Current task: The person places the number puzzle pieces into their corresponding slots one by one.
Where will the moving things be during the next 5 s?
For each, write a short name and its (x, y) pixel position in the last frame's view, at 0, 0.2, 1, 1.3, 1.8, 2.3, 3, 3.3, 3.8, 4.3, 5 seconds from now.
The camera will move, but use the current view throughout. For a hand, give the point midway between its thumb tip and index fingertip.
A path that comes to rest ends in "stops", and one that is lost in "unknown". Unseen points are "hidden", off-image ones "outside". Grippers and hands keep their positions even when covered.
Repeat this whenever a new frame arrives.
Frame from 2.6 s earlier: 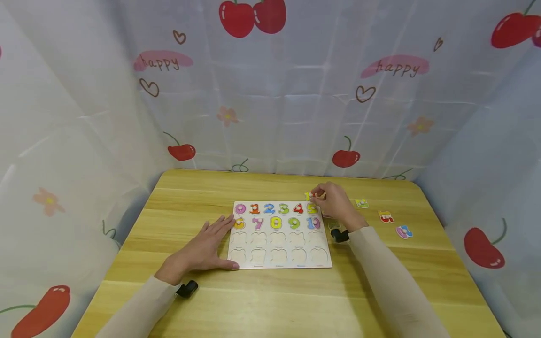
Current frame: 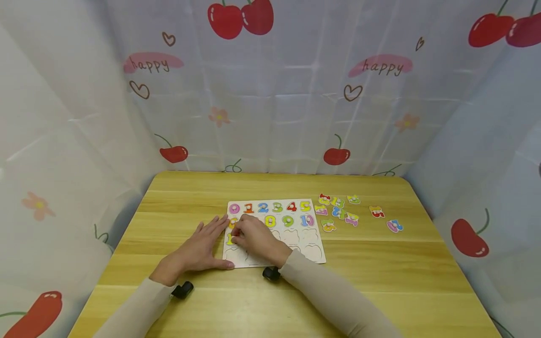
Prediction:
green and blue number 12 puzzle piece: (337, 212) (337, 212) (337, 212) (337, 212) (337, 212) (337, 213) (323, 210) (308, 217) (278, 228) (255, 237) (252, 237)
right hand: (234, 239) (234, 238) (264, 228) (294, 220) (338, 211) (341, 214) (327, 213) (311, 217) (276, 229) (255, 237) (253, 237)

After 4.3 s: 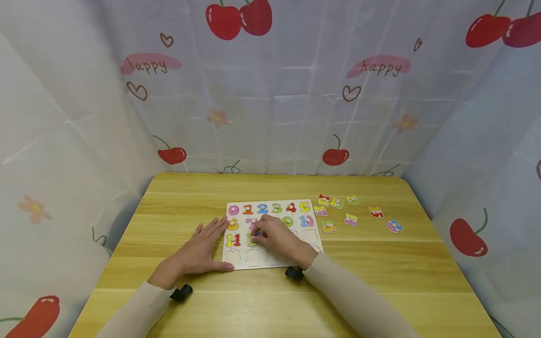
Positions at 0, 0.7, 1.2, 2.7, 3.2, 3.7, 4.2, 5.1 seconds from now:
yellow and green number 13 puzzle piece: (336, 203) (336, 203) (336, 203) (335, 201) (337, 203) (327, 203) (296, 216) (271, 239)
right hand: (254, 238) (253, 238) (270, 232) (338, 201) (341, 202) (332, 203) (298, 219) (272, 239)

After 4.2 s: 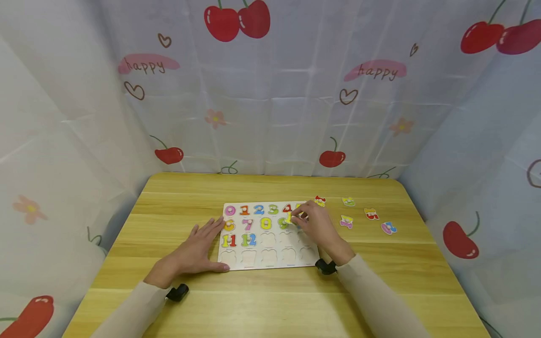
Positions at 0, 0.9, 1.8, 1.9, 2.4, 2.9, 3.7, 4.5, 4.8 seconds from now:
yellow and green number 13 puzzle piece: (292, 218) (267, 240) stops
pink and yellow number 14 puzzle piece: (346, 222) (346, 222) (346, 222) (346, 222) (346, 222) (346, 222) (347, 226) (304, 230) (287, 238)
right hand: (294, 220) (268, 240) (275, 238) (278, 237) (305, 226) (340, 220) (348, 224) (307, 231) (292, 237)

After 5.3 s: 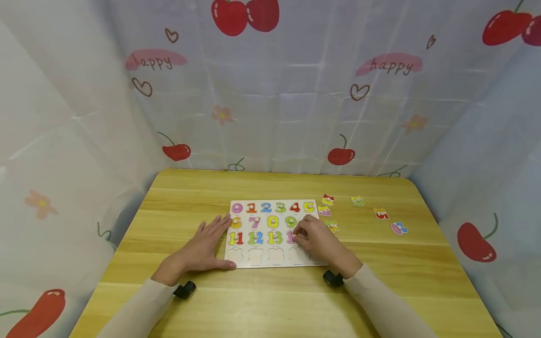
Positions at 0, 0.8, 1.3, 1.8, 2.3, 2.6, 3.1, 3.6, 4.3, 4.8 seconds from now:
orange and red number 15 puzzle piece: (381, 214) (381, 214) (381, 214) (378, 213) (369, 211) (358, 212) (330, 222) (312, 237) stops
right hand: (296, 239) (322, 228) (372, 211) (379, 213) (372, 212) (361, 213) (333, 224) (315, 239) (316, 239) (324, 234)

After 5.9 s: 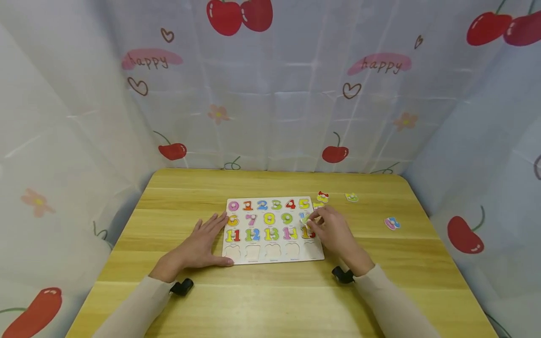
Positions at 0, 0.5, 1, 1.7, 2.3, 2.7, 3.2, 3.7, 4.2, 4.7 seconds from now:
green and orange number 16 puzzle piece: (308, 222) (247, 249) (231, 251) stops
yellow and pink number 17 puzzle piece: (319, 206) (319, 206) (319, 206) (319, 206) (319, 206) (319, 206) (319, 207) (316, 203) (277, 234) (251, 251)
right hand: (311, 224) (251, 250) (233, 253) (242, 248) (299, 214) (321, 207) (322, 208) (319, 208) (281, 235) (255, 251)

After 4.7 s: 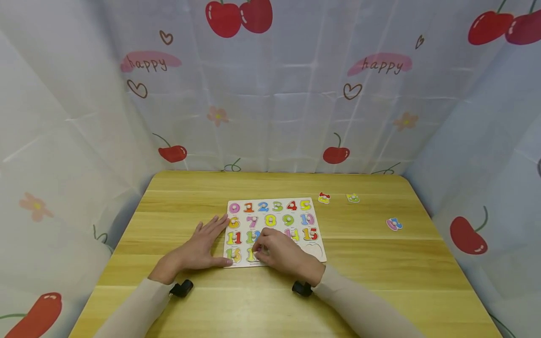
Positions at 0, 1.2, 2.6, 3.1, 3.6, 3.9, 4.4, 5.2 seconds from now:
red and yellow number 18 puzzle piece: (324, 197) (324, 197) (323, 198) (305, 213) (280, 246) (275, 254) stops
right hand: (257, 253) (297, 213) (327, 199) (309, 214) (283, 245) (277, 254) (275, 255) (311, 218)

